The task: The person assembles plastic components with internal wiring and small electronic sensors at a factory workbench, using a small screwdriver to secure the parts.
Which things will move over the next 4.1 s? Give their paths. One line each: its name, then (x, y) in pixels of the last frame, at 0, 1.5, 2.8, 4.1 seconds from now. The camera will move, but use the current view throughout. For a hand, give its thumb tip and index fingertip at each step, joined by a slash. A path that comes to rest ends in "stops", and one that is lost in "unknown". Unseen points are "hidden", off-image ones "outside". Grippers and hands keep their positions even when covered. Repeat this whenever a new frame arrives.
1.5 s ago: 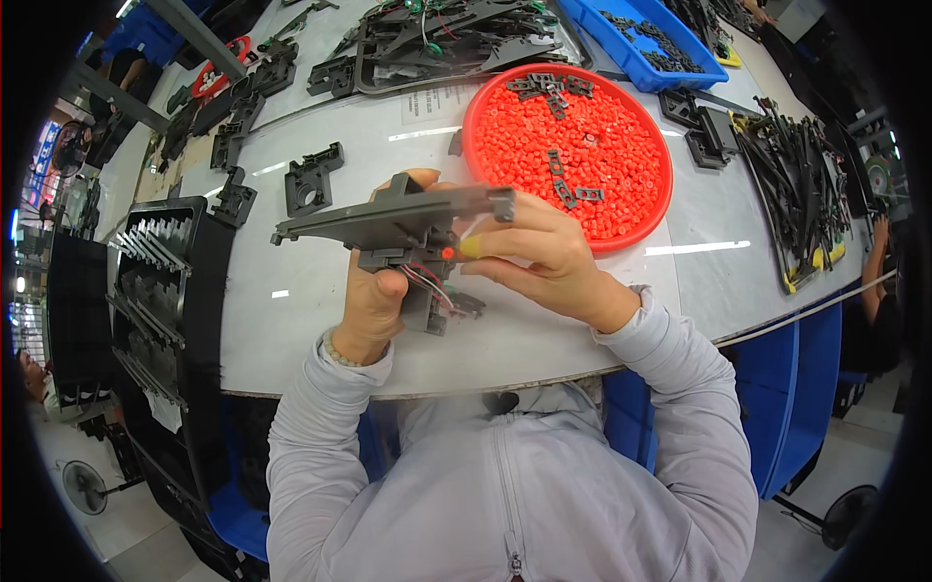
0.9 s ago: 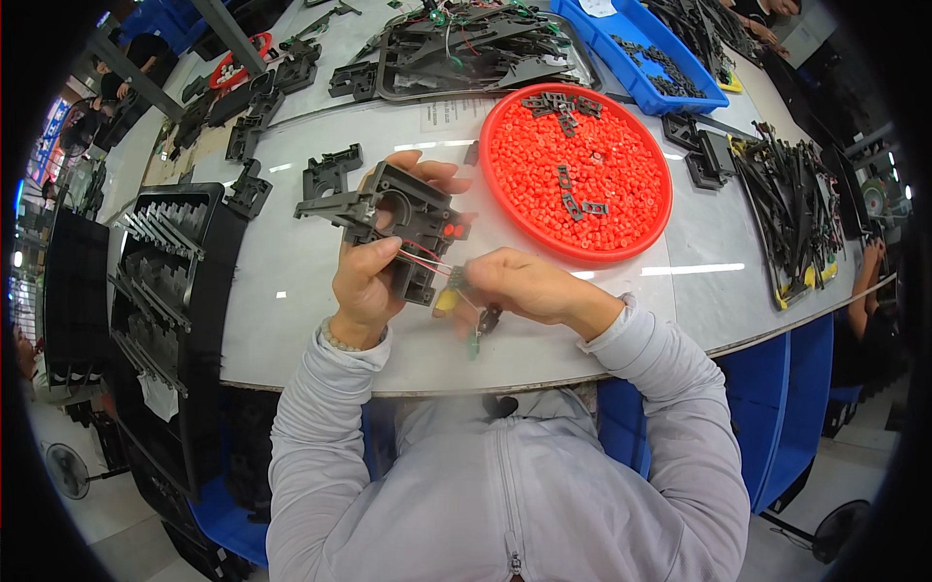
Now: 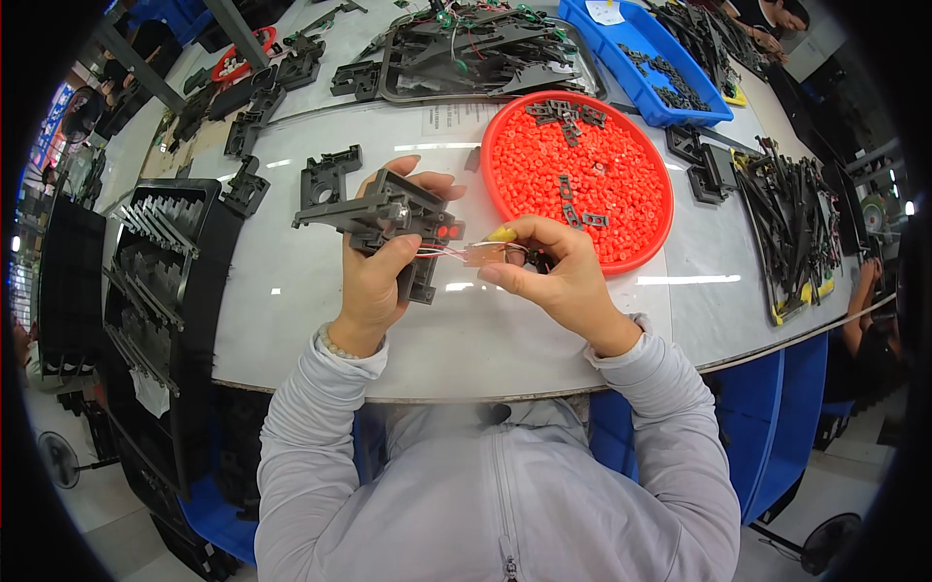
dark gray housing assembly with long arm and wiring: (396, 226) (416, 240) (426, 257) (421, 231)
left hand: (420, 232)/(416, 158) (438, 266)/(441, 177) (430, 303)/(438, 185) (394, 271)/(436, 175)
right hand: (481, 280)/(487, 246) (481, 271)/(492, 246) (482, 269)/(495, 241) (462, 319)/(449, 282)

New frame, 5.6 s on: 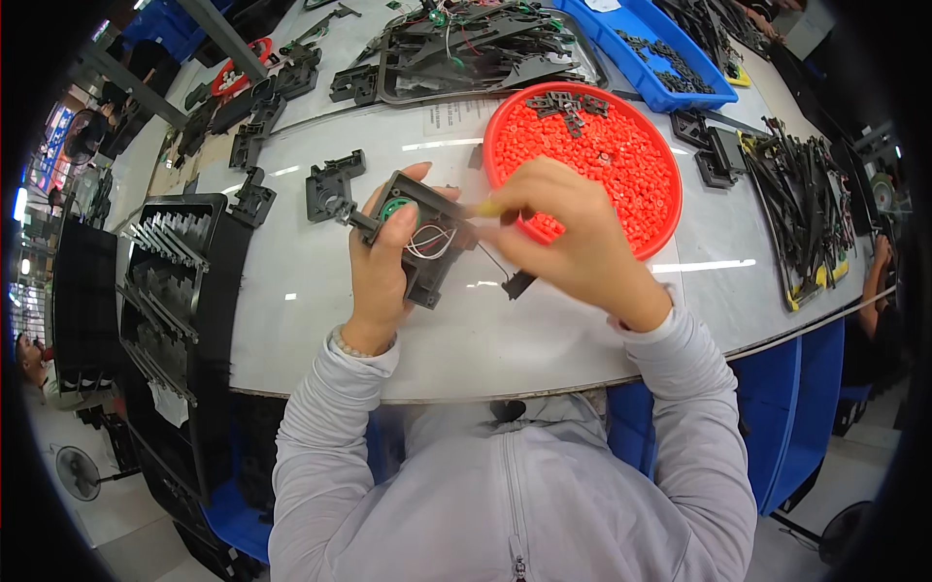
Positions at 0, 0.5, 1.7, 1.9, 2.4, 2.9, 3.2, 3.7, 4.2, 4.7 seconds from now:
dark gray housing assembly with long arm and wiring: (418, 236) (413, 221) (389, 234) (396, 237) (419, 246) (420, 250) (413, 246) (419, 246) stops
right hand: (482, 226)/(485, 211) (452, 262)/(444, 247) (503, 219)/(504, 218) (479, 259)/(483, 271) (465, 270)/(476, 285) (463, 271)/(469, 283) (457, 266)/(461, 279) (465, 264)/(465, 282) stops

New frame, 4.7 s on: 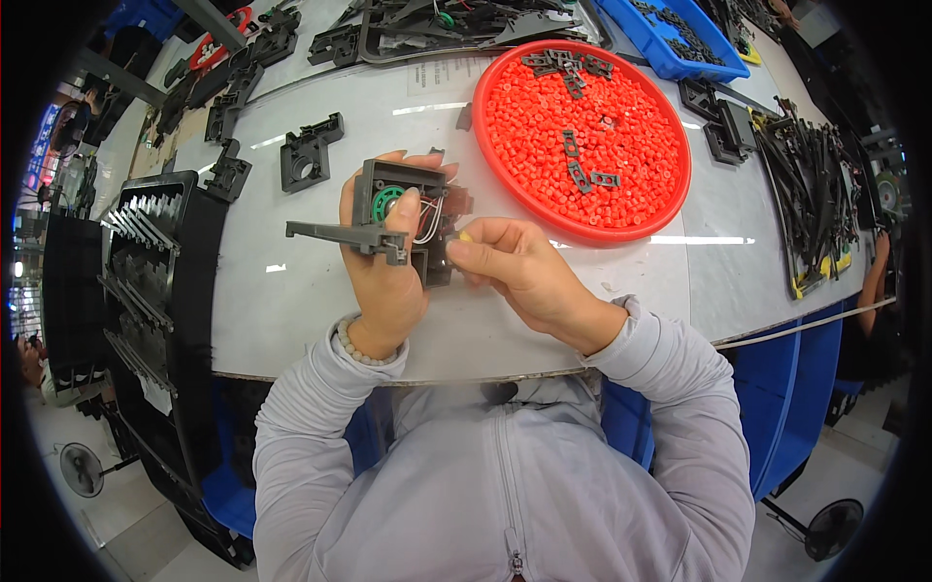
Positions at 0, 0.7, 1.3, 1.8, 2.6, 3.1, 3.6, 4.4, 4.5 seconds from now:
dark gray housing assembly with long arm and wiring: (402, 215) (402, 218) (409, 220) (411, 220) (404, 212) (393, 206) (426, 199) (415, 210) (421, 210)
smooth gray L-shaped cover: (735, 127) (735, 127) (735, 127) (735, 127) (735, 127) (735, 127) (733, 120) (689, 251) (685, 244)
left hand: (406, 194)/(400, 153) (408, 197)/(401, 156) (408, 198)/(413, 161) (408, 196)/(413, 162) (393, 180)/(404, 152) (378, 178)/(393, 147) (414, 170)/(434, 141) (407, 177)/(430, 150) (410, 178)/(430, 148)
right hand: (454, 244)/(454, 261) (443, 246)/(446, 257) (445, 261)/(427, 235) (451, 252)/(430, 238) (490, 244)/(451, 201) (562, 187)/(536, 149) (726, 120)/(748, 110) (709, 257)/(721, 222) (684, 257)/(707, 222)

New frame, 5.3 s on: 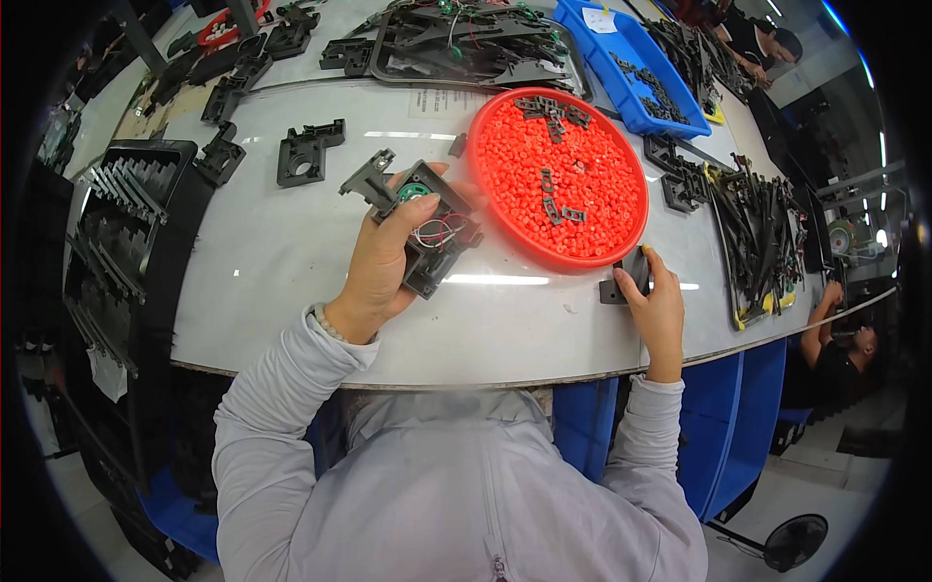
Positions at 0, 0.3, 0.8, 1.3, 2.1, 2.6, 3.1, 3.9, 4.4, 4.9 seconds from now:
dark gray housing assembly with long arm and wiring: (427, 224) (432, 225) (421, 221) (414, 226) (402, 223) (394, 217) (399, 218) (395, 227) (400, 196) (87, 349)
smooth gray L-shaped cover: (628, 276) (647, 277) (485, 246) (441, 232) (416, 215) (407, 214) (412, 216) (408, 225) (417, 197) (102, 342)
left hand: (427, 194)/(443, 169) (424, 193)/(445, 172) (317, 203)/(447, 169) (332, 202)/(453, 172) (313, 190)/(420, 164) (306, 180)/(420, 173) (315, 179)/(427, 178) (370, 194)/(419, 161) (393, 172)/(435, 160) (92, 354)/(68, 321)
right hand: (624, 274)/(647, 250) (645, 276)/(663, 249) (488, 274)/(496, 189) (456, 261)/(454, 182) (435, 299)/(474, 183) (419, 295)/(461, 183) (420, 295)/(458, 179) (450, 224)/(419, 210) (411, 247)/(447, 176) (448, 263)/(441, 202)

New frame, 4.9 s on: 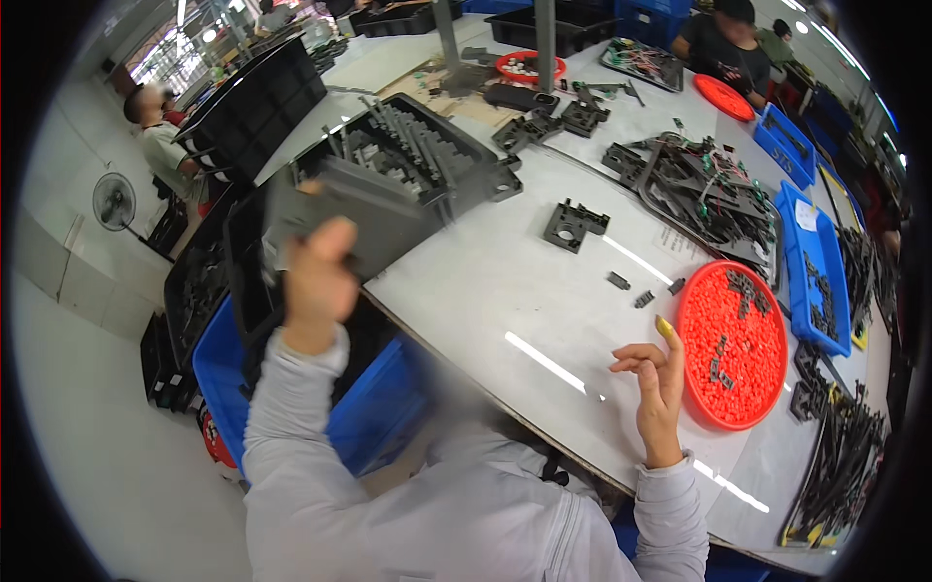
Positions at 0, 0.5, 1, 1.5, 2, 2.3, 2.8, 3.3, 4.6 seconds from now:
dark gray housing assembly with long arm and wiring: (342, 218) (291, 210) (308, 208) (316, 210) (316, 210) (316, 210) (316, 210) (316, 210) hidden
smooth gray L-shaped cover: (349, 226) (293, 219) hidden hidden hidden hidden hidden hidden hidden
dark gray housing with round hole: (574, 224) (574, 224) (574, 224) (574, 224) (574, 224) (587, 224) (587, 223) (589, 225) (541, 200)
long gray plastic arm with wired green sensor: hidden hidden hidden hidden hidden hidden hidden (688, 122) (588, 245)
dark gray L-shaped plastic shell: (625, 163) (625, 163) (625, 163) (625, 163) (625, 163) (625, 163) (624, 169) (631, 191) (610, 199)
left hand: (340, 225)/(329, 184) (281, 188)/(277, 173) (298, 176)/(313, 171) (252, 214)/(254, 181) (573, 247)/(556, 203) (581, 252)/(567, 206) (574, 251)/(571, 210) (576, 251)/(574, 210) (541, 221)/(515, 179)
right hand: (642, 362)/(655, 319) (649, 355)/(659, 319) (639, 356)/(652, 321) (739, 201)/(740, 190) (684, 172)/(692, 160) (704, 175)/(707, 173) (644, 141)/(646, 138) (701, 84)/(698, 84) (571, 271)/(588, 251)

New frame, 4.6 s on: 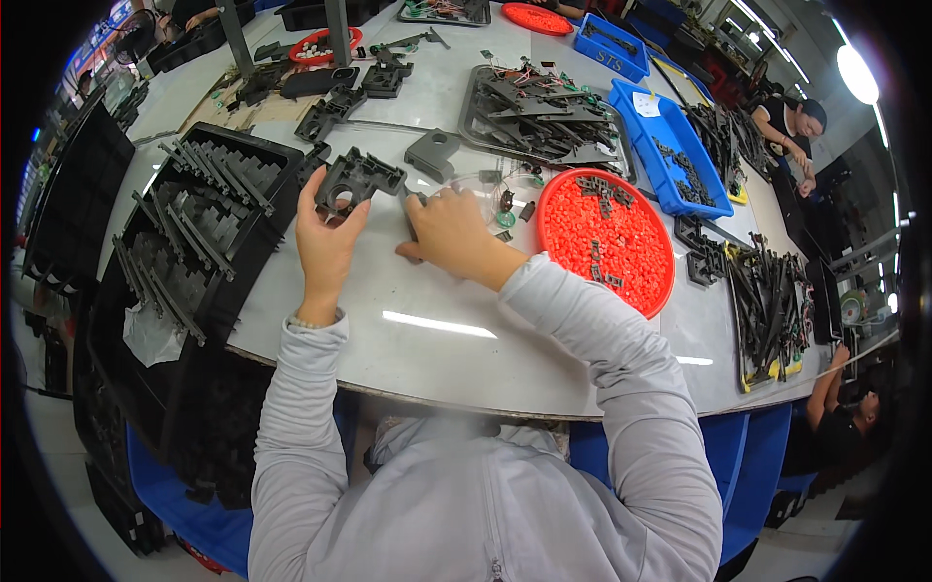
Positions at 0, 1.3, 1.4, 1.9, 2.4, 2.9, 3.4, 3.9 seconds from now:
dark gray housing with round hole: (357, 183) (411, 249) (435, 250) (522, 255) (515, 277) (514, 306) (508, 276) (512, 278)
long gray plastic arm with wired green sensor: (422, 207) (512, 224) (522, 234) (558, 236) (541, 268) (520, 289) (495, 248) (500, 249)
left hand: (365, 204)/(326, 170) (390, 274)/(376, 209) (412, 273)/(407, 208) (513, 238)/(515, 210) (517, 306)/(523, 233) (520, 342)/(526, 300) (511, 302)/(514, 237) (516, 298)/(513, 235)
right hand: (414, 239)/(425, 212) (549, 245)/(540, 215) (555, 255)/(544, 228) (583, 262)/(576, 248) (563, 285)/(566, 266) (550, 306)/(552, 284) (629, 267)/(623, 251) (628, 264)/(627, 256)

